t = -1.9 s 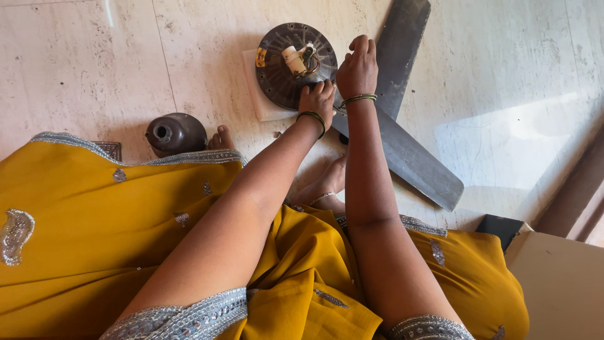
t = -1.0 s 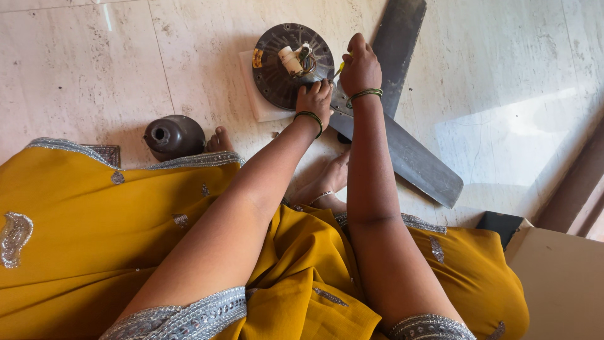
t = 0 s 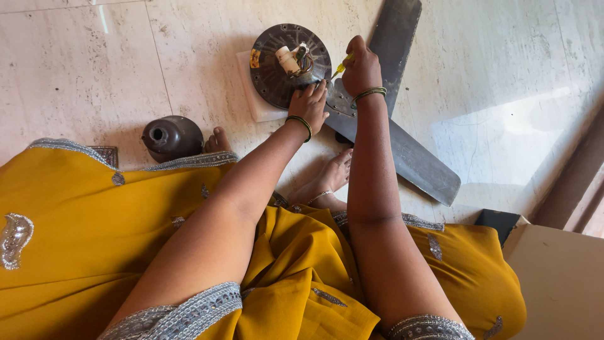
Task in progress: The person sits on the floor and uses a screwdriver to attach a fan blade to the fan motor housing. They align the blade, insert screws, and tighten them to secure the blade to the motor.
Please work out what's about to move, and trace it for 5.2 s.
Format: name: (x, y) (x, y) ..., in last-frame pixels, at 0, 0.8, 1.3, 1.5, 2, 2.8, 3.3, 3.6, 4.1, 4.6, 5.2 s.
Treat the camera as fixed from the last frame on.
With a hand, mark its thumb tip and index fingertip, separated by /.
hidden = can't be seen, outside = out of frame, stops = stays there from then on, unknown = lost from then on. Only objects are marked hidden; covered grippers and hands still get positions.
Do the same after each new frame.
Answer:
left hand: (326, 115)/(324, 89) (318, 127)/(319, 102) stops

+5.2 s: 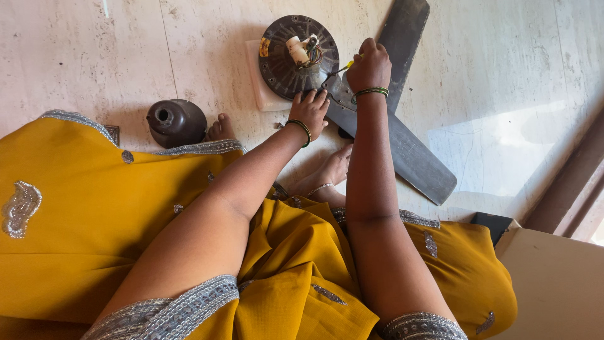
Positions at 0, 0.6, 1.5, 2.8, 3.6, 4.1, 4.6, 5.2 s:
right hand: (359, 58)/(362, 54) (357, 56)/(366, 61) (351, 72)/(357, 60) (360, 58)/(364, 59) (361, 57)/(364, 57) (356, 56)/(360, 56) (355, 57)/(360, 56) (362, 62)/(365, 54)

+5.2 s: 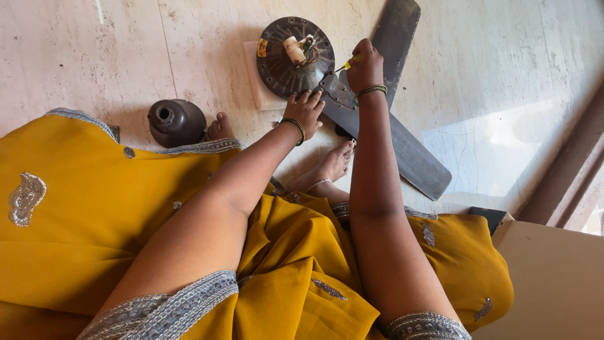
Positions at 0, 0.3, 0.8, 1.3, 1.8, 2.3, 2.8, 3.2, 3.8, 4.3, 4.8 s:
yellow-handled screwdriver: (347, 65) (347, 67) (348, 68) (347, 69) (349, 69) (363, 66) (356, 61) (353, 63) stops
left hand: (320, 124)/(322, 101) (320, 124)/(322, 101) (319, 125)/(321, 102) (333, 122)/(324, 104) (331, 109)/(328, 104) stops
right hand: (354, 60)/(357, 53) (347, 58)/(361, 53) (355, 53)/(365, 54) (353, 57)/(363, 54) (355, 56)/(365, 56) (375, 48)/(380, 45) (365, 49)/(370, 46) (360, 49)/(365, 48) stops

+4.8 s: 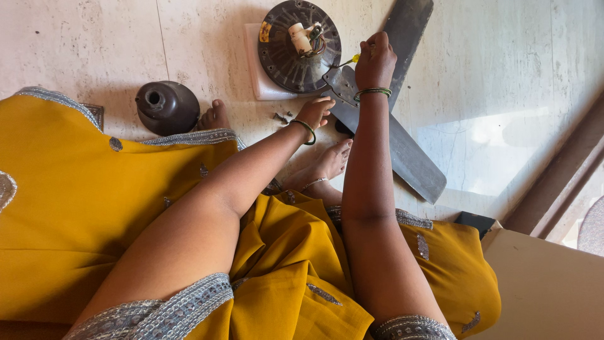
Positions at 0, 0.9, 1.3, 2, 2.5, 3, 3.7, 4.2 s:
right hand: (365, 43)/(370, 44) (357, 47)/(363, 43) (355, 47)/(364, 45) stops

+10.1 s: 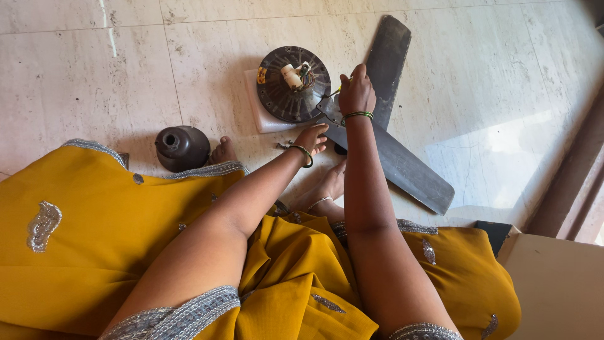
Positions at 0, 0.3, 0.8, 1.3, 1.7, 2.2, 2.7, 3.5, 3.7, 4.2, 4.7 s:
left hand: (326, 126)/(325, 124) (326, 126)/(326, 124) (326, 125)/(325, 124) (330, 129)/(322, 122) (334, 133)/(321, 121) (336, 135)/(320, 120) (339, 141)/(322, 121) (337, 159)/(326, 127) stops

